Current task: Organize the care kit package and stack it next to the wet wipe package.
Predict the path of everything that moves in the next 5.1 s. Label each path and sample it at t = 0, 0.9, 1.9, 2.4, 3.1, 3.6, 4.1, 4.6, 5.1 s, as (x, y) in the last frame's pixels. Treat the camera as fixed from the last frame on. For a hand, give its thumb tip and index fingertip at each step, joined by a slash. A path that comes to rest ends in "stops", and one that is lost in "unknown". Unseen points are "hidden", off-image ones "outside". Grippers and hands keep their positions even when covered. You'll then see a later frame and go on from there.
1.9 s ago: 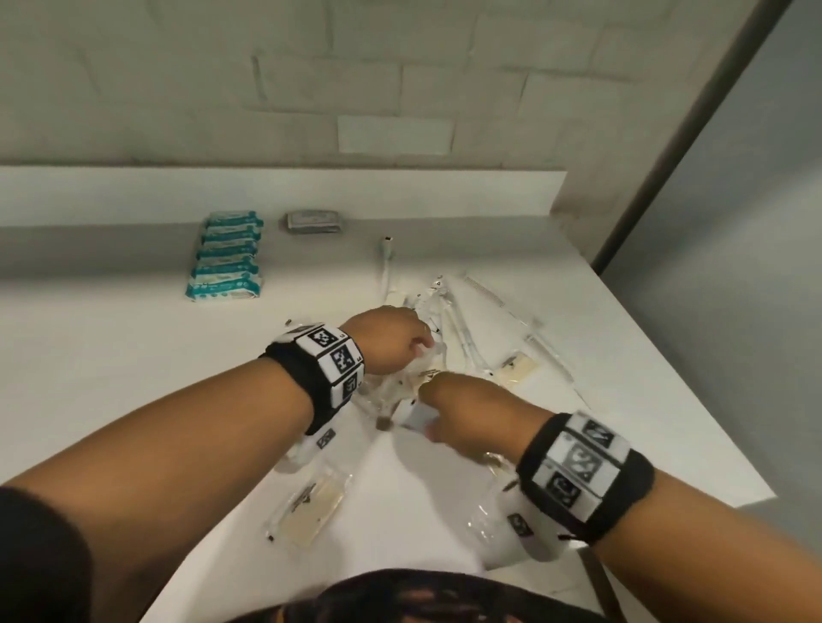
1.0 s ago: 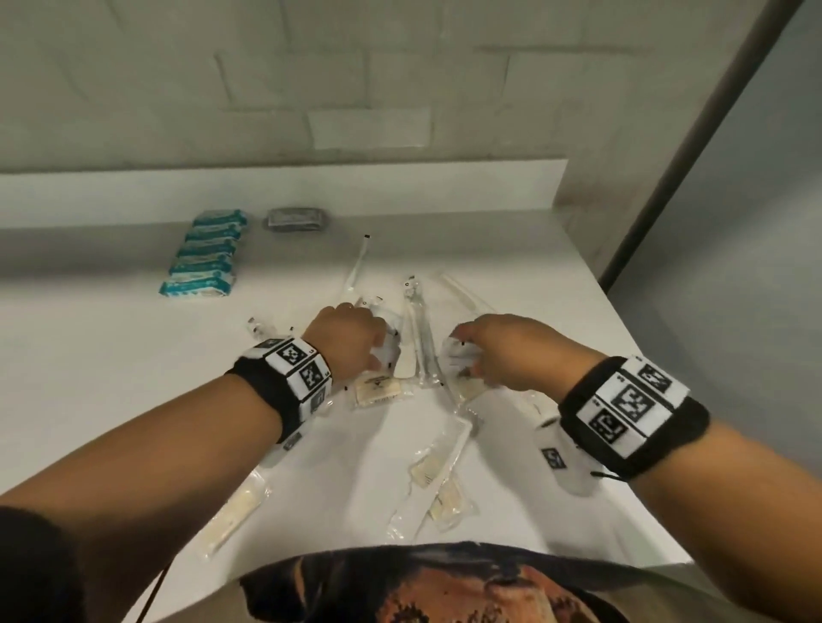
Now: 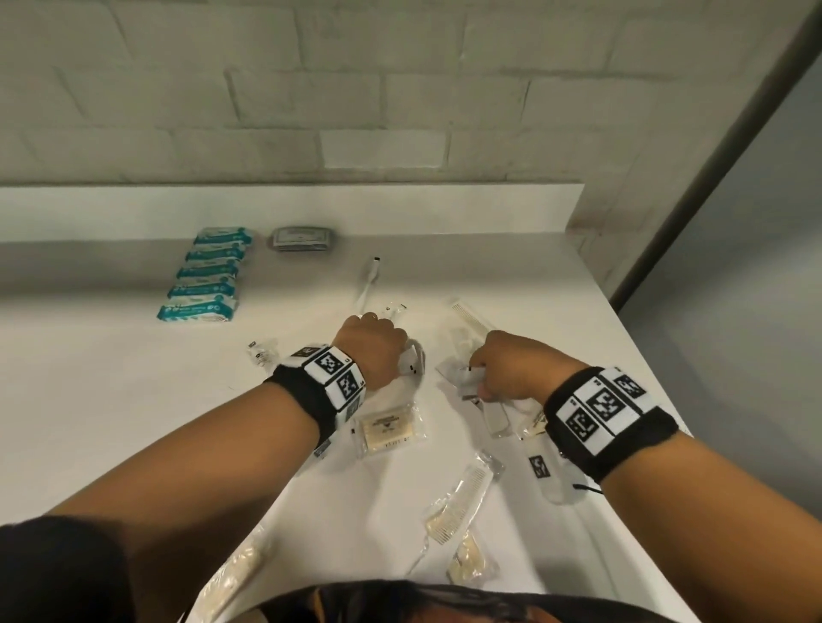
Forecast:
stack of white care kit sachets: (411, 358) (368, 325) (258, 308) (201, 295) (207, 301) (231, 309) (239, 311) (273, 301) (283, 297)
left hand: (402, 363)/(395, 344) (382, 329)/(356, 349) (275, 335)/(283, 296) (210, 313)/(220, 279) (191, 304)/(214, 290) (217, 305)/(241, 304) (227, 321)/(232, 300) (224, 320)/(227, 297) (219, 309)/(227, 293)
right hand: (483, 390)/(485, 390) (465, 403)/(471, 376) (265, 307)/(299, 303) (266, 295)/(216, 279) (218, 296)/(228, 275) (230, 299)/(240, 282) (255, 305)/(254, 289) (256, 297)/(260, 281) (273, 298)/(281, 311)

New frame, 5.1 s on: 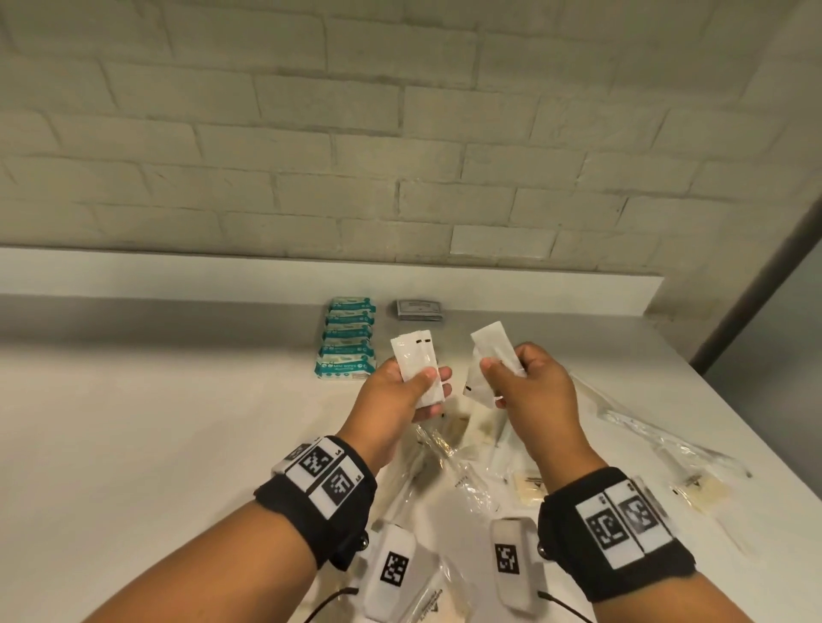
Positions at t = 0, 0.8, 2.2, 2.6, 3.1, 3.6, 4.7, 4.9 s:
stack of white care kit sachets: (493, 358) (490, 370) (501, 366) (462, 360) (421, 364) (442, 401) (442, 354) (435, 341)
left hand: (433, 365)/(435, 352) (457, 386)/(448, 368) (413, 350)/(428, 360) (441, 365)/(436, 331) (439, 340)/(445, 353) (454, 381)/(462, 380) (430, 366)/(425, 357) (431, 356)/(422, 351)
right hand: (487, 358)/(493, 370) (475, 369)/(475, 354) (487, 360)/(486, 353) (453, 378)/(447, 356) (426, 379)/(470, 303) (425, 436)/(416, 316) (429, 351)/(441, 365) (428, 363)/(437, 356)

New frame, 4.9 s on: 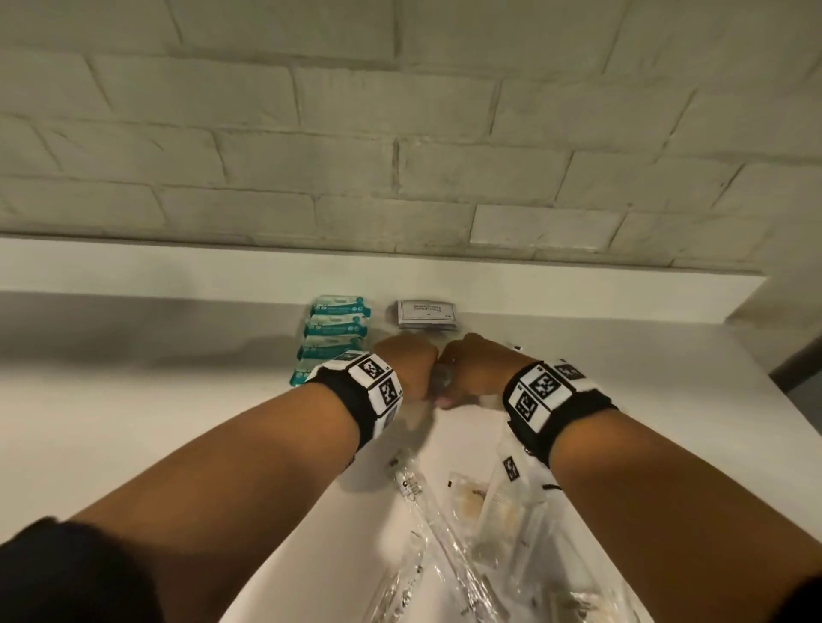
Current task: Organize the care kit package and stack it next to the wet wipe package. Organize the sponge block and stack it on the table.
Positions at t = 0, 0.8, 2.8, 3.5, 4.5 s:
stack of white care kit sachets: (443, 376) (436, 352) hidden (428, 363) (428, 363)
left hand: (439, 388)/(427, 377) (420, 360)/(420, 354) (271, 274)/(283, 310) (266, 322)/(319, 352) (466, 524)/(473, 503)
right hand: (434, 399)/(447, 384) (443, 379)/(445, 356) (379, 356)/(383, 330) (341, 400)/(345, 369) outside/(572, 581)

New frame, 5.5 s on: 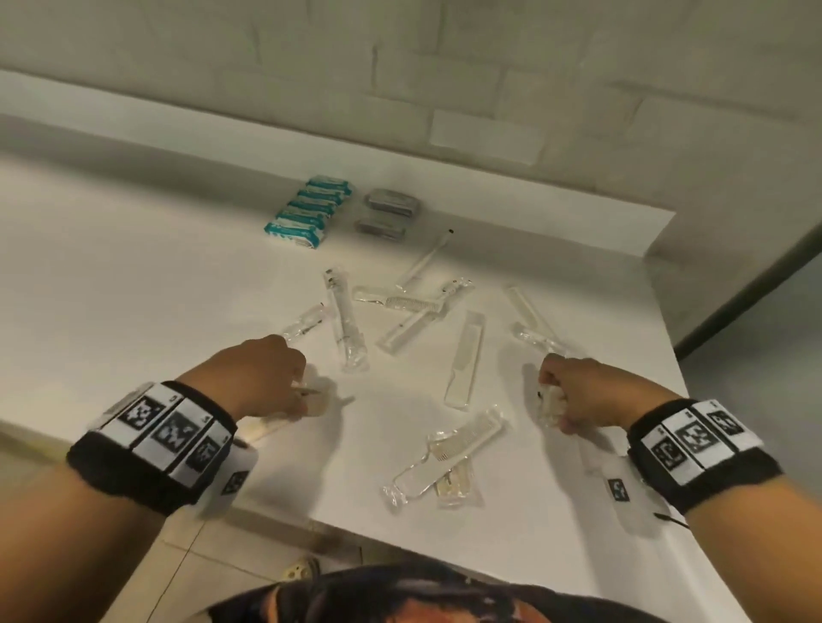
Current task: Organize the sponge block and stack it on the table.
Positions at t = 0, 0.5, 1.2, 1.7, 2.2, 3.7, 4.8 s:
bunch of wrapped beige sponge blocks: (312, 401) (299, 399) (338, 310) (301, 225) (281, 188) (295, 212) (229, 223)
comb in clear wrapper: (447, 456) (422, 439) (412, 375) hidden hidden hidden hidden
left hand: (308, 407)/(295, 386) (301, 432)/(281, 382) (358, 328)/(356, 328) (300, 206)/(347, 221) (292, 204)/(317, 194) (308, 223)/(313, 210) (239, 225)/(254, 209)
right hand: (566, 420)/(546, 394) (463, 425)/(459, 424) (458, 454)/(438, 430) (312, 223)/(311, 221) (301, 208)/(313, 208) (334, 217)/(335, 221) (245, 232)/(252, 229)

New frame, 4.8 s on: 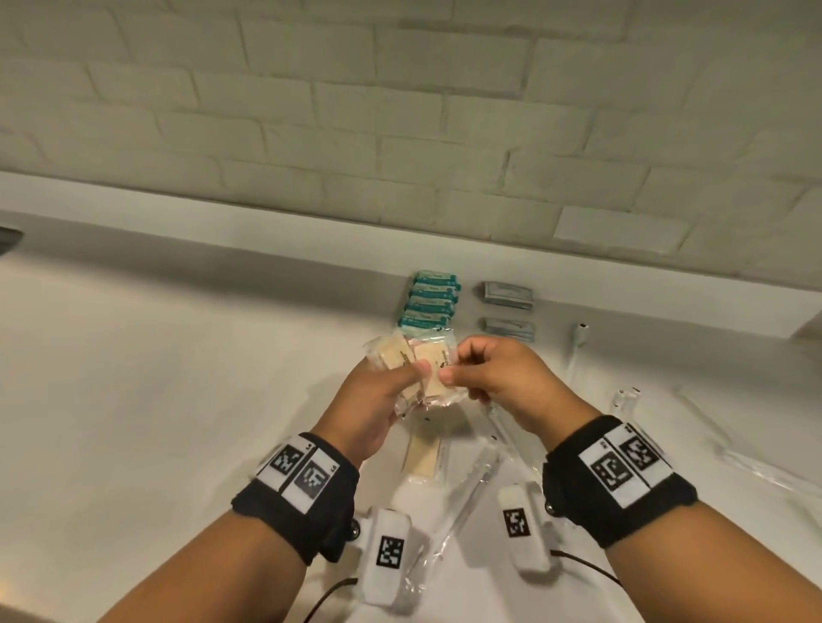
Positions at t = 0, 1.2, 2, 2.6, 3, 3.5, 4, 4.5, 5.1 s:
bunch of wrapped beige sponge blocks: (414, 364) (389, 379) (406, 367) (383, 371) (381, 373) (408, 380) (407, 373) (425, 454) (425, 454)
left hand: (424, 365)/(433, 342) (399, 382)/(407, 360) (444, 374)/(443, 354) (417, 382)/(411, 367) (391, 381)/(395, 367) (434, 397)/(431, 379) (416, 385)/(405, 366) (409, 380)/(401, 369) (391, 377)/(386, 369)
right hand: (439, 376)/(447, 372) (443, 396)/(446, 401) (437, 340)/(412, 362) (465, 359)/(475, 365) (424, 402)/(425, 405) (422, 356)/(425, 364) (437, 385)/(445, 384) (457, 350)/(461, 359) (409, 359)/(411, 375)

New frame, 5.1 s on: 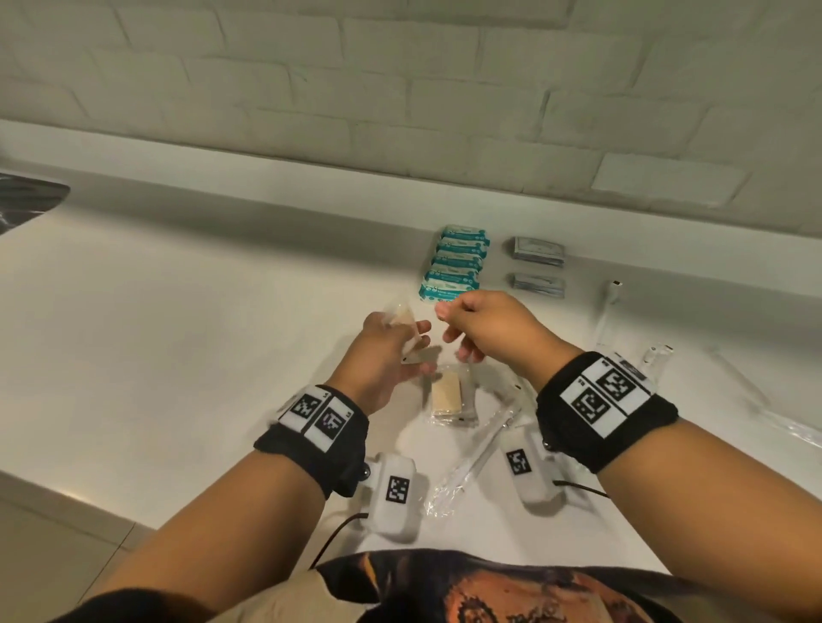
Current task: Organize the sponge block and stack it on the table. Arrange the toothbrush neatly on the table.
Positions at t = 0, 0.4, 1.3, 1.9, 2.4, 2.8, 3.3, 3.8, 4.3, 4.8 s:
bunch of wrapped beige sponge blocks: (450, 396) (450, 396) (458, 403) (442, 349) (446, 370) (441, 372) (494, 293) (546, 298) (536, 313) (541, 313)
toothbrush in clear wrapper: (535, 372) (535, 372) (535, 372) (535, 372) (535, 372) (535, 372) (535, 372) (535, 372) (535, 372) (572, 405)
left hand: (418, 324)/(413, 316) (446, 338)/(445, 317) (441, 388)/(437, 397) (421, 365)/(423, 326) (429, 390)/(442, 334) (442, 394)/(439, 344) (491, 313)/(492, 299) (543, 298)/(537, 310) (532, 311)/(518, 321) (515, 342)/(535, 342)
right hand: (437, 306)/(439, 322) (473, 324)/(454, 303) (464, 366)/(489, 388) (440, 369)/(452, 350) (444, 405)/(449, 360) (448, 388)/(452, 371) (488, 316)/(490, 302) (548, 308)/(553, 306) (537, 318)/(541, 327) (604, 339)/(578, 334)

